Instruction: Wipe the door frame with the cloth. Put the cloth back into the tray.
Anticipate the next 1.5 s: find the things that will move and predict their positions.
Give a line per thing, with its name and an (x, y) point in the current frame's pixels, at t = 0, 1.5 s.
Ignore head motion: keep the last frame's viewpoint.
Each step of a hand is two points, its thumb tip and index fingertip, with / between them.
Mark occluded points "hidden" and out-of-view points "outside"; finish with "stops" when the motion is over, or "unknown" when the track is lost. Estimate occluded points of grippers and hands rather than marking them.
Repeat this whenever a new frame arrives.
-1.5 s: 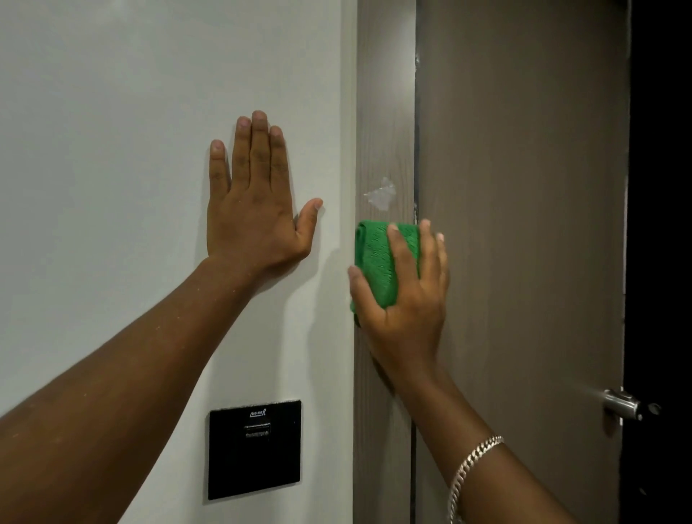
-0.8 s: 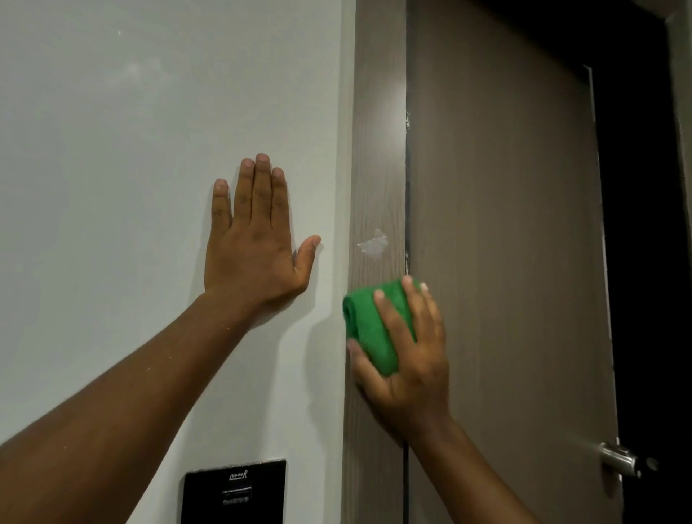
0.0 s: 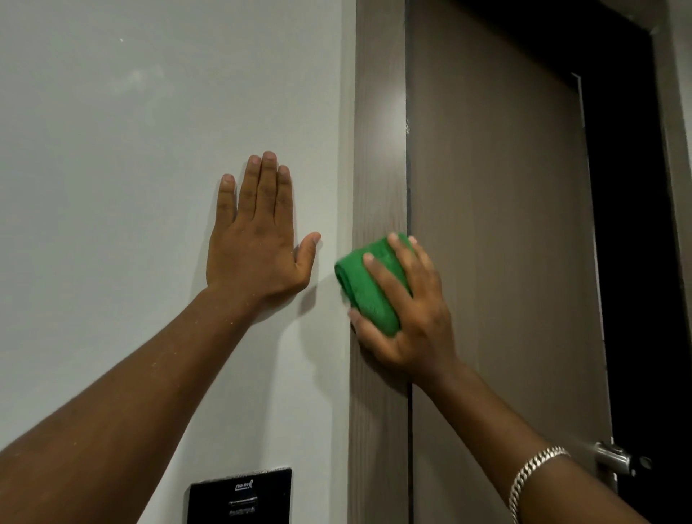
folded green cloth: (375, 283) outside
left hand: (314, 231)/(278, 165) outside
right hand: (354, 303)/(374, 254) outside

